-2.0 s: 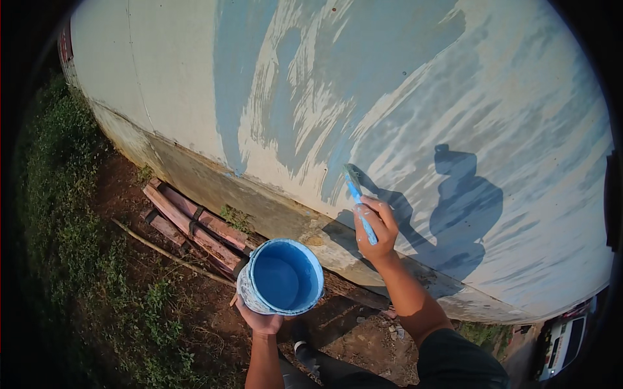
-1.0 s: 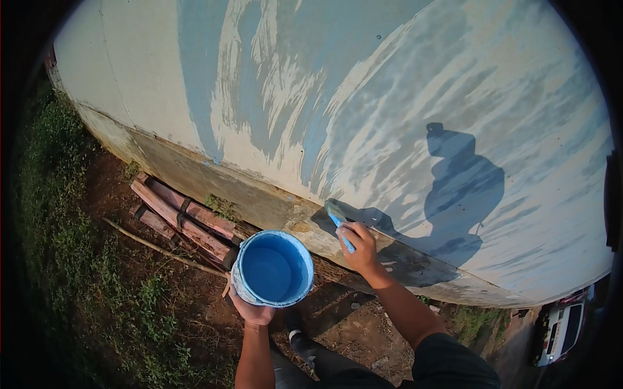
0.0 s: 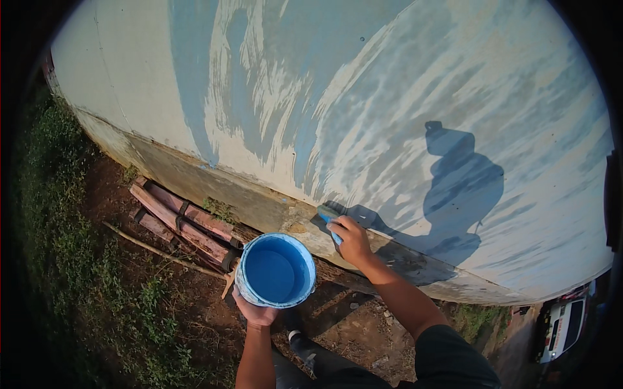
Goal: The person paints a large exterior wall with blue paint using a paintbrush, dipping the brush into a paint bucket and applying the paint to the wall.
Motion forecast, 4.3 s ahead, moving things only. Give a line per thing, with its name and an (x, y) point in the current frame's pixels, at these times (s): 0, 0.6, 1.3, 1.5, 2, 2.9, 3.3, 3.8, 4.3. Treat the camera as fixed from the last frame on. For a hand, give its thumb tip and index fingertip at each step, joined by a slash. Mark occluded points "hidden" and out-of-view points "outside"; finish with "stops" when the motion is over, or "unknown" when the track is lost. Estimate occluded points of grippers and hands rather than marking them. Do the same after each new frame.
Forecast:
blue paint bucket: (276, 271) (263, 271) (246, 270) (242, 272) (219, 267) (202, 253) (191, 228) (181, 224) (166, 236)
blue-handled paintbrush: (330, 223) (311, 209) (290, 178) (282, 193) (291, 172) (257, 177) (195, 121) (159, 203) (148, 219)
right hand: (334, 234)/(329, 226) (314, 218)/(310, 212) (287, 198)/(285, 196) (277, 208)/(276, 208) (289, 195)/(281, 187) (262, 190)/(254, 183) (205, 132)/(200, 104) (155, 214)/(157, 196) (147, 229)/(149, 207)

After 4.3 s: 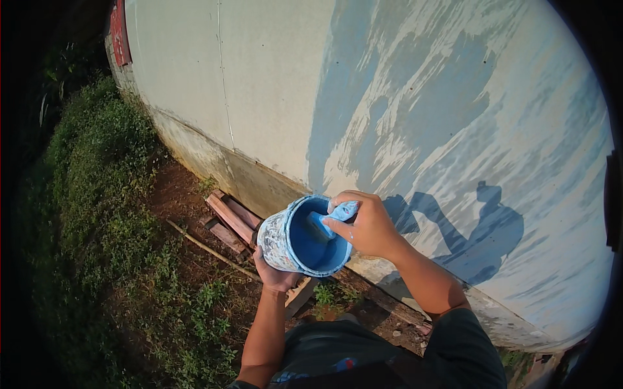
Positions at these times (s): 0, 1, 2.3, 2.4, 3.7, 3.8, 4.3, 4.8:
blue paint bucket: (304, 236) (310, 237) (335, 232) (332, 231) (289, 234) (288, 237) (290, 242) (292, 247)
blue-handled paintbrush: (331, 218) (345, 231) (384, 223) (376, 223) (341, 208) (340, 214) (338, 208) (332, 188)
left hand: (255, 244)/(284, 225) (268, 249)/(297, 234) (294, 234)/(324, 226) (292, 231)/(323, 224) (252, 231)/(275, 225) (250, 233)/(274, 228) unknown
right hand: (328, 224)/(333, 211) (343, 242)/(351, 236) (397, 231)/(400, 223) (391, 231)/(395, 222) (343, 216)/(342, 209) (344, 222)/(343, 215) (338, 214)/(338, 208) (331, 192)/(333, 186)

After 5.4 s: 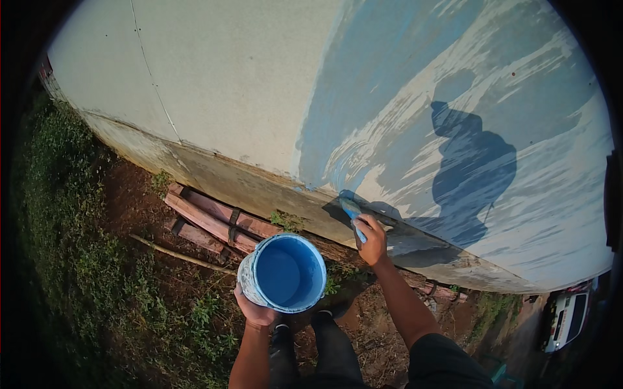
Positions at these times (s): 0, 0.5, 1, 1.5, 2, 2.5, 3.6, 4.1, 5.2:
blue paint bucket: (283, 273) (293, 271) (295, 272) (296, 272) (297, 270) (283, 273) (268, 269) (273, 275) (297, 273)
blue-handled paintbrush: (353, 216) (341, 216) (353, 206) (379, 198) (360, 198) (344, 176) (350, 182) (377, 156) (376, 212)
left hand: (236, 280)/(259, 262) (246, 274)/(269, 257) (246, 274)/(271, 258) (248, 276)/(274, 259) (247, 276)/(274, 257) (234, 281)/(260, 261) (223, 276)/(249, 257) (223, 281)/(248, 262) (249, 277)/(273, 261)
right hand: (357, 228)/(355, 221) (344, 230)/(338, 219) (352, 219)/(351, 210) (376, 211)/(377, 204) (360, 216)/(358, 205) (344, 185)/(345, 176) (346, 201)/(342, 198) (361, 183)/(357, 173) (375, 230)/(371, 220)

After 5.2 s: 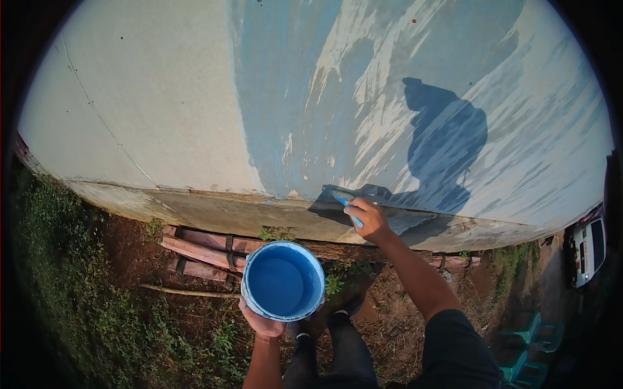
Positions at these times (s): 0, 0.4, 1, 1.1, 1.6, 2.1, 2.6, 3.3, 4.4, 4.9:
blue paint bucket: (282, 281) (284, 284) (288, 291) (286, 292) (286, 302) (321, 301) (339, 290) (321, 274) (362, 236) (397, 238)
blue-handled paintbrush: (346, 204) (355, 202) (363, 196) (344, 206) (334, 205) (354, 214) (415, 93) (411, 114) (553, 220) (502, 234)
left hand: (239, 295)/(258, 275) (242, 295)/(261, 275) (246, 298)/(264, 281) (247, 300)/(265, 282) (245, 310)/(263, 288) (280, 320)/(296, 295) (297, 315)/(324, 282) (273, 305)/(309, 268) (295, 264)/(333, 227) unknown
right hand: (349, 221)/(342, 213) (353, 219)/(351, 219) (359, 213)/(357, 208) (347, 219)/(346, 214) (338, 215)/(335, 208) (357, 223)/(352, 221) (408, 124)/(406, 119) (403, 145)/(401, 143) (548, 225)/(568, 204) (501, 237)/(503, 224)

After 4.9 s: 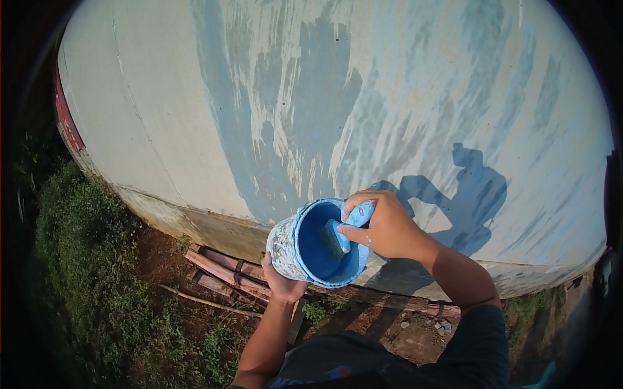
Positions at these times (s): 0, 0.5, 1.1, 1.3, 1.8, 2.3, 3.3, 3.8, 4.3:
blue paint bucket: (308, 243) (335, 249) (352, 206) (356, 193) (369, 186) (367, 159) (296, 142) (290, 155) (303, 160)
blue-handled paintbrush: (347, 229) (373, 235) (404, 192) (411, 180) (432, 161) (423, 87) (386, 2) (385, 85) (398, 120)
right hand: (343, 230)/(349, 221) (366, 241)/(372, 230) (404, 209)/(404, 198) (411, 195)/(416, 185) (439, 171)/(433, 157) (426, 101)/(419, 86) (393, 13)/(385, 4) (395, 87)/(390, 83) (413, 130)/(404, 122)

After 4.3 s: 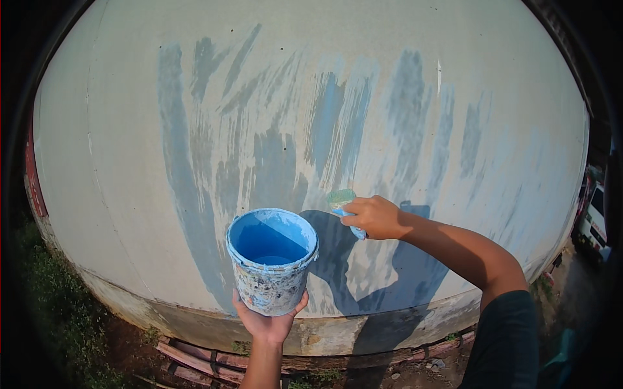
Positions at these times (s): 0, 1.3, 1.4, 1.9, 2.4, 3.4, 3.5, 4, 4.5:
blue paint bucket: (272, 261) (312, 274) (312, 274) (333, 277) (352, 278) (371, 307) (371, 313) (381, 328) (380, 328)
blue-handled paintbrush: (347, 212) (372, 176) (367, 218) (419, 154) (436, 159) (405, 270) (420, 254) (448, 290) (432, 304)
left hand: (237, 287)/(269, 263) (279, 304)/(311, 276) (279, 304)/(310, 276) unknown
right hand: (360, 217)/(351, 213) (376, 191)/(377, 189) (376, 225)/(374, 223) (423, 168)/(421, 165) (437, 175)/(436, 169) (407, 271)/(404, 268) (419, 266)/(416, 261) (449, 291)/(448, 286) (429, 306)/(431, 303)

